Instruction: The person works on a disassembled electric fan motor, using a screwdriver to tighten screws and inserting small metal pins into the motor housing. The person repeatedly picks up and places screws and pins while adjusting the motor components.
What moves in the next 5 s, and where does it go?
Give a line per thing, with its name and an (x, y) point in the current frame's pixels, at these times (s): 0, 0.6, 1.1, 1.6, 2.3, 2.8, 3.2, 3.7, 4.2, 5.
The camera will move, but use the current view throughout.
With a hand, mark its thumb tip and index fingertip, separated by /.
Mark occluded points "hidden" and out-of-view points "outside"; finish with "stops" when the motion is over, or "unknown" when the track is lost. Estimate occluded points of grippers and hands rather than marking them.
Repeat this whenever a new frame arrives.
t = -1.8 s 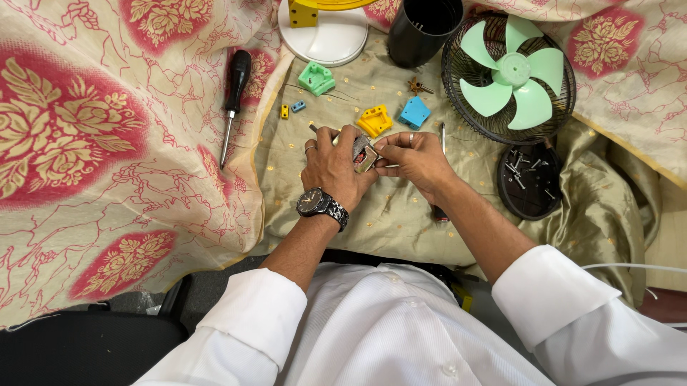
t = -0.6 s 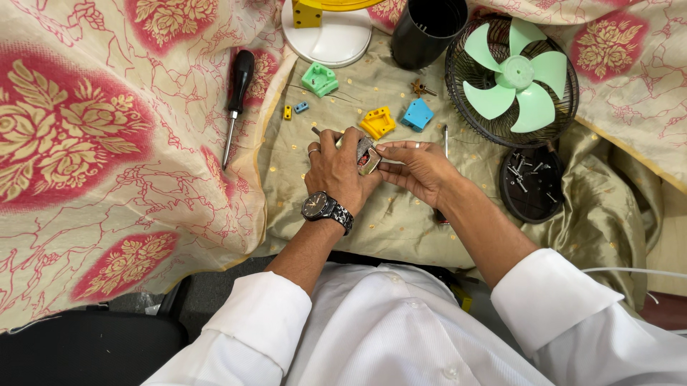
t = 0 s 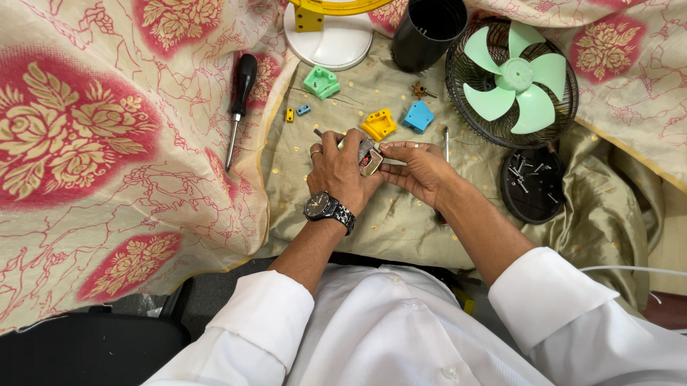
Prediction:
metal fan motor: (364, 155) (364, 155) (365, 155) (364, 156) (364, 156) (366, 157) (370, 154) (366, 153) (377, 156) (378, 153)
small silver screw: (378, 151) (379, 149) (379, 148) (379, 149) (377, 149) (378, 148) (383, 147) (380, 147) (391, 153) (393, 152)
left hand: (381, 181)/(360, 139) (379, 181)/(359, 139) (377, 179)/(365, 138) (375, 182)/(367, 138) (374, 182)/(367, 138) (373, 182)/(368, 140) (377, 180)/(373, 139) (376, 177)/(373, 136) (386, 177)/(387, 139) (389, 178)/(386, 140)
right hand: (384, 147)/(381, 148) (386, 141)/(381, 145) (388, 145)/(380, 147) (386, 146)/(379, 150) (384, 145)/(374, 152) (383, 149)/(377, 154) (390, 142)/(379, 149) (389, 145)/(384, 151) (399, 154)/(397, 158) (402, 153)/(400, 157)

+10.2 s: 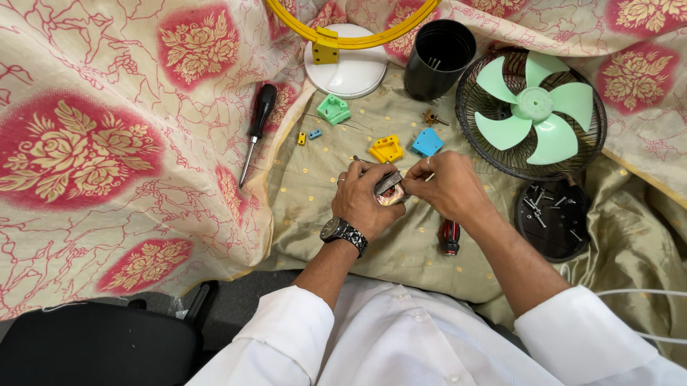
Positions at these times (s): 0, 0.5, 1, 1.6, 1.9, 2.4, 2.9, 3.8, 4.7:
metal fan motor: (386, 187) (387, 187) (387, 187) (389, 187) (389, 187) (387, 186) (410, 174) (391, 167) (386, 186)
left hand: (397, 209)/(394, 173) (397, 210)/(392, 170) (399, 205)/(394, 171) (397, 210)/(395, 172) (397, 207)/(395, 172) (397, 203)/(389, 164) (422, 207)/(411, 128) (417, 180)/(375, 144) (415, 198)/(360, 162)
right hand: (409, 185)/(413, 182) (405, 184)/(410, 181) (408, 181)/(408, 185) (408, 187)/(411, 185) (409, 182)/(409, 185) (428, 183)/(422, 185) (405, 191)/(398, 173) (394, 210)/(411, 131) (397, 225)/(391, 190)

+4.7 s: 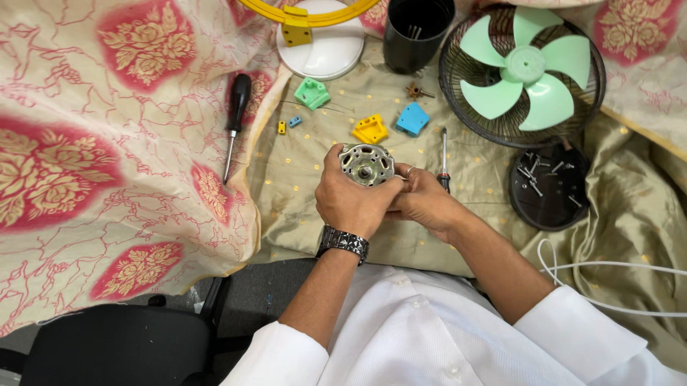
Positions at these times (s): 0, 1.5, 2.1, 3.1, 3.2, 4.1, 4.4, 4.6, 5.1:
metal fan motor: (367, 167) (386, 169) (383, 185) (379, 182) stops
long silver screw: hidden hidden hidden hidden hidden (534, 166) (493, 176) (472, 175) (463, 160)
left hand: (396, 178)/(338, 146) (401, 199)/(371, 155) (399, 184)/(383, 167) (386, 165)/(374, 161) (381, 164)/(371, 160) (379, 162)/(368, 156) stops
right hand: (382, 207)/(375, 171) (435, 186)/(433, 179) (424, 197)/(426, 166) (487, 179)/(489, 172) (507, 185)/(508, 180) (536, 170)/(542, 169) (497, 183)/(501, 176) (477, 181)/(478, 174) (471, 166)/(468, 156)

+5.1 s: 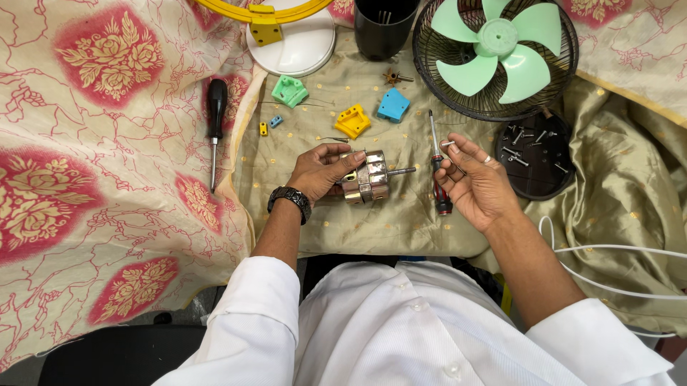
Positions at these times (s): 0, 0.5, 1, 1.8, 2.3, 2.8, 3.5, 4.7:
metal fan motor: (364, 177) (362, 174) (363, 173) (365, 174) (366, 175) (368, 176) (378, 171) (372, 167)
long silver screw: (448, 144) (415, 161) (383, 180) (379, 188) (382, 187) (380, 191) (391, 191) hidden
left hand: (361, 155)/(350, 150) (358, 153)/(352, 155) (356, 152)/(352, 158) (360, 153)/(354, 159) (361, 156)/(354, 160) (365, 156)/(352, 161) (369, 149)/(352, 166) (384, 161)/(337, 136)
right hand: (456, 149)/(452, 138) (429, 164)/(426, 159) (393, 182)/(390, 176) (386, 189)/(387, 184) (387, 191)/(390, 183) (385, 193)/(384, 190) (385, 197)/(397, 184) (363, 190)/(381, 138)

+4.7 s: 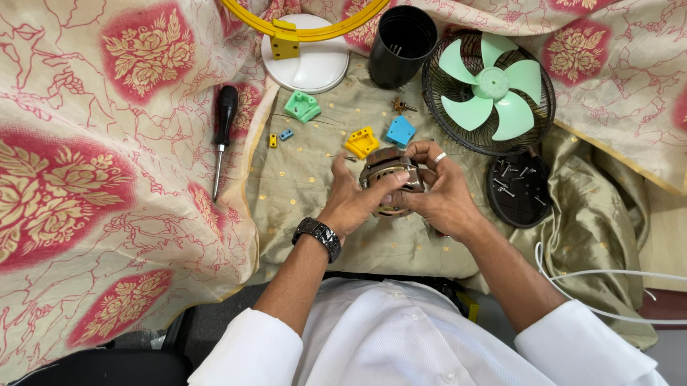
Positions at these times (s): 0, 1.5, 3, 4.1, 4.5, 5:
metal fan motor: (390, 180) (351, 185) (349, 191) stops
small metal fastener: hidden hidden (359, 175) (358, 177) (337, 173) (339, 173)
left hand: (404, 175)/(351, 149) (360, 208)/(347, 163) (360, 216)/(344, 166) (361, 219)/(336, 162) (361, 217)/(318, 151) (361, 221)/(322, 152)
right hand: (385, 200)/(401, 154) (486, 186)/(488, 184) (361, 184)/(365, 176) (363, 178)/(366, 176) (347, 169)/(352, 168) (347, 171)/(348, 170)

